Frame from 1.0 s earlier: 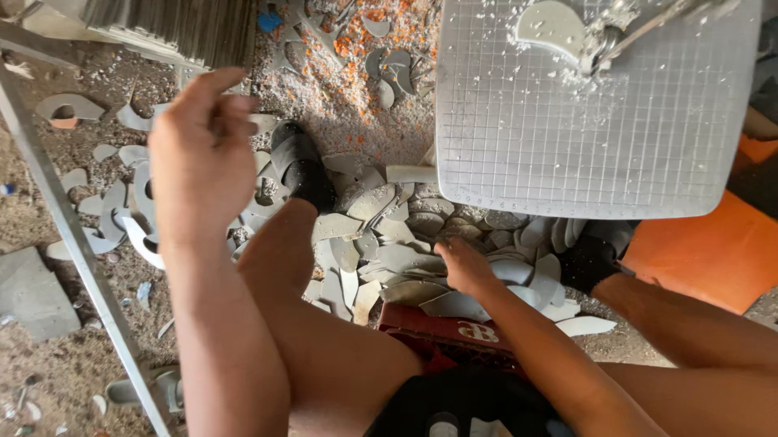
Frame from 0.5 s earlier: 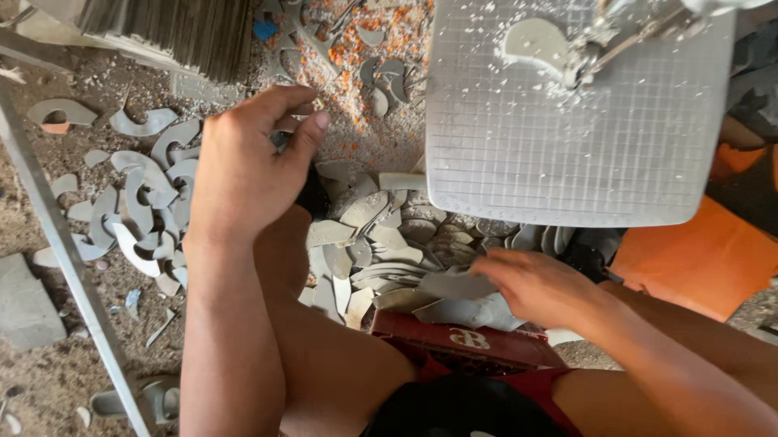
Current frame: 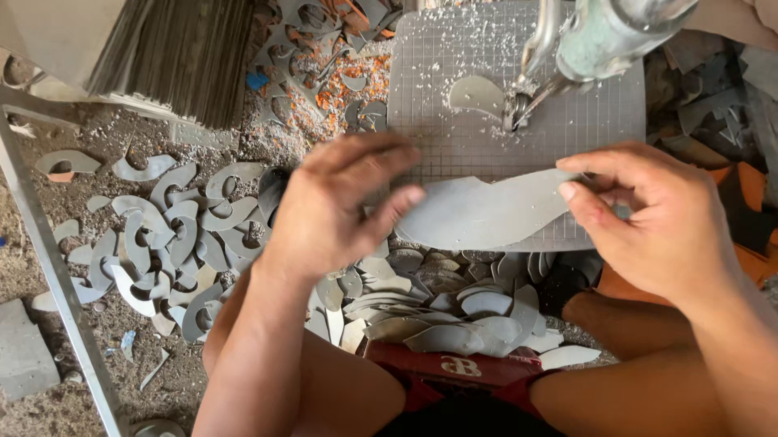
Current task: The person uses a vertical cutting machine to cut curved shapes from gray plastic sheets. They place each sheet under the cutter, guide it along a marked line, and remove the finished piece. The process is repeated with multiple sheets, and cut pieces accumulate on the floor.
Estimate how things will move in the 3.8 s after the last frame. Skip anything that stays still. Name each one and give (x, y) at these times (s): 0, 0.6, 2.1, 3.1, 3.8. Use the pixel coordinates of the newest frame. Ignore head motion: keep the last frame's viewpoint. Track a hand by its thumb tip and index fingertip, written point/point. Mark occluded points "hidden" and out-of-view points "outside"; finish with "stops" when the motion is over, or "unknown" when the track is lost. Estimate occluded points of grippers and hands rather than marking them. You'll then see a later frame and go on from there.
gray curved plastic sheet: (486, 210) (491, 170) (506, 147) stops
left hand: (421, 200)/(415, 157) (458, 205)/(452, 152) (480, 178)/(467, 124) (523, 170)/(490, 157) (492, 193)/(487, 149)
right hand: (570, 193)/(567, 168) (562, 218)/(564, 194) (571, 163)/(586, 148) (600, 80)/(608, 63) (559, 129)/(571, 119)

